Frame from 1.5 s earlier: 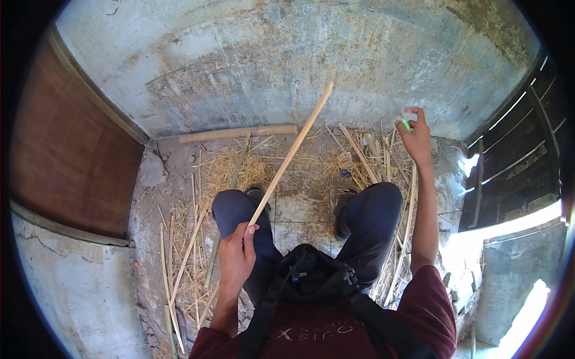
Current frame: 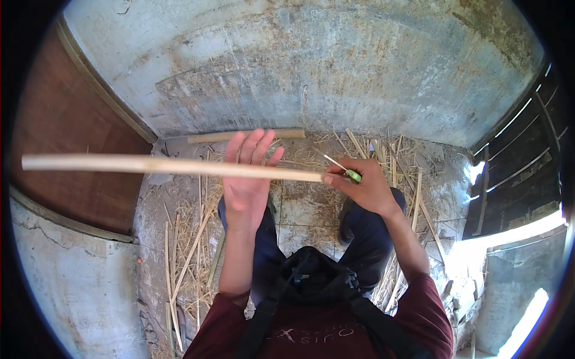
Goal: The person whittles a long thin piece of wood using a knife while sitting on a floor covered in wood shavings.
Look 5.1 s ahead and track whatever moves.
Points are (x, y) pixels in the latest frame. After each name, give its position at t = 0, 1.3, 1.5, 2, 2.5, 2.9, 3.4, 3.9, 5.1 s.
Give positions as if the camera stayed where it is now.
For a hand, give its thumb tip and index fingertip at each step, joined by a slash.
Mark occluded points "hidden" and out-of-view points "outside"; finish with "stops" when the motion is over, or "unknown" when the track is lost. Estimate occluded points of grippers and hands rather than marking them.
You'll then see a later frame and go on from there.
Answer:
long thin bamboo strip: (184, 167) (286, 218) (286, 218) (284, 217) (281, 216) (276, 216) (267, 220) (272, 218) (298, 197)
green-handled knife: (346, 171) (306, 201) (305, 199) (312, 176) (314, 169) (322, 152) (338, 144) (316, 180) (373, 136)
left hand: (227, 210)/(242, 143) (215, 298)/(268, 276) (216, 295)/(268, 275) (215, 291)/(264, 273) (216, 290)/(262, 272) (212, 291)/(259, 276) (194, 307)/(247, 289) (210, 293)/(253, 275) (299, 260)/(295, 248)
right hand: (328, 180)/(330, 174) (310, 202)/(313, 197) (309, 200)/(311, 194) (313, 180)/(315, 177) (315, 174)/(316, 170) (322, 159)/(322, 157) (340, 150)/(341, 149) (315, 183)/(310, 181) (366, 135)/(356, 150)

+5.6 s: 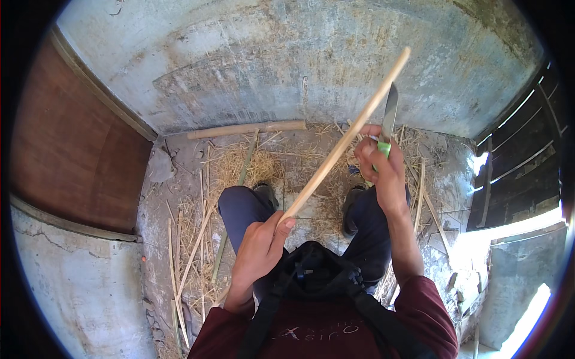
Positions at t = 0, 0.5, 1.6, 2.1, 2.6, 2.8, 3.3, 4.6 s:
long thin bamboo strip: (344, 144) (351, 136) (353, 119) (348, 119) (339, 120) (337, 120) (353, 131) (345, 138)
green-handled knife: (385, 137) (324, 190) (324, 166) (341, 151) (332, 156) (332, 159) (329, 167) (352, 146)
left hand: (290, 219)/(284, 230) (305, 217)/(296, 221) (309, 194)/(301, 201) (303, 196)/(295, 201) (297, 198)/(291, 205) (293, 200)/(290, 211) (302, 213)/(298, 223) (293, 224)/(291, 230)
right hand: (367, 146)/(356, 136) (332, 188)/(330, 183) (332, 163)/(332, 158) (347, 152)/(347, 149) (338, 167)/(345, 153) (339, 175)/(344, 163) (339, 183)/(342, 179) (364, 158)/(364, 156)

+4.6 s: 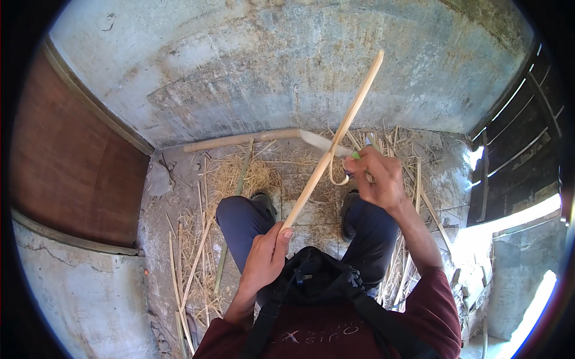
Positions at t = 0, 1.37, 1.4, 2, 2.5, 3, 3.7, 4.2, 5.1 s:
long thin bamboo strip: (335, 144) (339, 141) (340, 141) (346, 132) (345, 134) (346, 133) (341, 141) (333, 148) (326, 160)
green-handled knife: (341, 151) (309, 195) (310, 197) (304, 211) (328, 182) (322, 183) (332, 167) (342, 148) (372, 107)
left hand: (289, 231)/(287, 237) (290, 230)/(291, 238) (290, 230)/(292, 239) (287, 231)/(294, 246) (288, 233)/(292, 246) (288, 235)/(293, 247) (284, 240)/(286, 248) (280, 243)/(280, 249) (272, 245)/(274, 250)
right hand: (355, 162)/(354, 160) (323, 202)/(322, 199) (322, 205)/(321, 202) (315, 219)/(318, 219) (331, 198)/(335, 198) (335, 195)/(336, 195) (344, 178)/(343, 179) (356, 154)/(361, 156) (371, 120)/(373, 122)

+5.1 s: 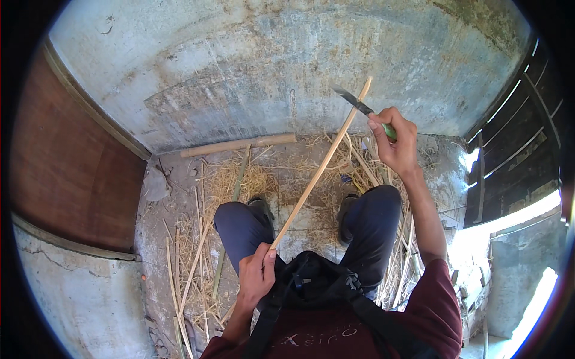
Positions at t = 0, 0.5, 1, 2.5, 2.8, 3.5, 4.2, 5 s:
long thin bamboo strip: (323, 165) (319, 164) (313, 161) (335, 137) (332, 138) (321, 151) (317, 157) (311, 168)
green-handled knife: (369, 112) (391, 104) (323, 175) (311, 200) (313, 193) (312, 176) (323, 147) (369, 99)
left hand: (271, 250)/(272, 255) (270, 247)/(272, 258) (270, 243)/(277, 261) (288, 236)/(290, 246) (286, 237)/(287, 247) (279, 244)/(278, 250) (277, 245)/(276, 253) (275, 250)/(274, 259)
right hand: (369, 125)/(370, 128) (394, 109)/(396, 111) (329, 185)/(334, 177) (320, 203)/(330, 206) (321, 200)/(326, 202) (327, 178)/(331, 180) (339, 149)/(343, 149) (362, 105)/(367, 107)

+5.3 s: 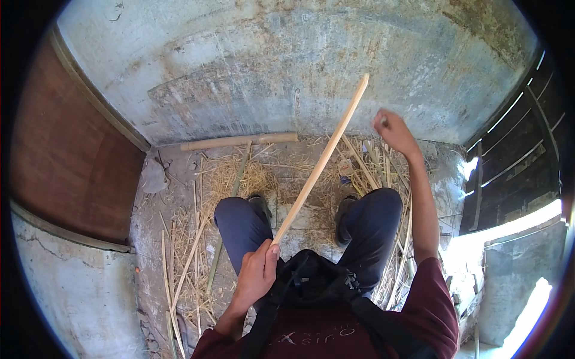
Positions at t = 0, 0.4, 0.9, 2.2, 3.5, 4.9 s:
long thin bamboo strip: (323, 160) (317, 155) (331, 132) (344, 138) (339, 135) (343, 138)
green-handled knife: (385, 122) (360, 150) (305, 208) (311, 217) (303, 216) (318, 193)
left hand: (275, 245)/(275, 255) (271, 237)/(277, 250) (280, 222)/(290, 242) (294, 231)/(298, 236) (294, 230)/(294, 235) (290, 231)/(294, 240)
right hand: (375, 123)/(378, 124) (377, 131)/(378, 132) (309, 222)/(316, 216) (313, 223)/(322, 221) (305, 224)/(315, 225) (321, 205)/(326, 207)

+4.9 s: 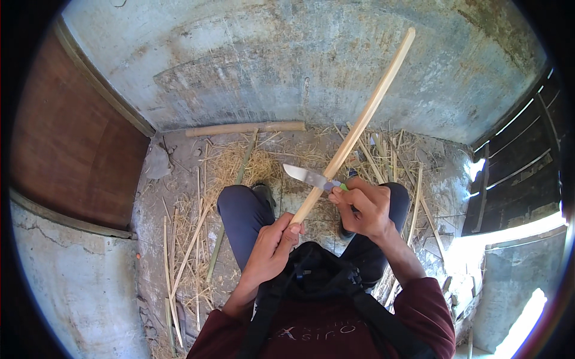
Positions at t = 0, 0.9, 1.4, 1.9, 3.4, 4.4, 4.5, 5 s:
long thin bamboo strip: (358, 128) (353, 133) (355, 133) (362, 132) (342, 140) (339, 153) (338, 151) (310, 154)
green-handled knife: (329, 184) (333, 182) (327, 188) (320, 197) (353, 147) (383, 116) (378, 120) (383, 140)
left hand: (298, 223)/(301, 232) (293, 229)/(294, 240) (296, 228)/(294, 243) (296, 229)/(294, 245) (286, 234)/(286, 249) (281, 240)/(281, 255) (281, 239)/(281, 254) (269, 230)/(270, 244)
right hand: (331, 197)/(337, 199) (335, 194)/(342, 196) (329, 202)/(340, 204) (326, 205)/(335, 206) (355, 158)/(363, 160) (378, 127)/(379, 131) (375, 128)/(377, 134) (380, 134)/(381, 133)

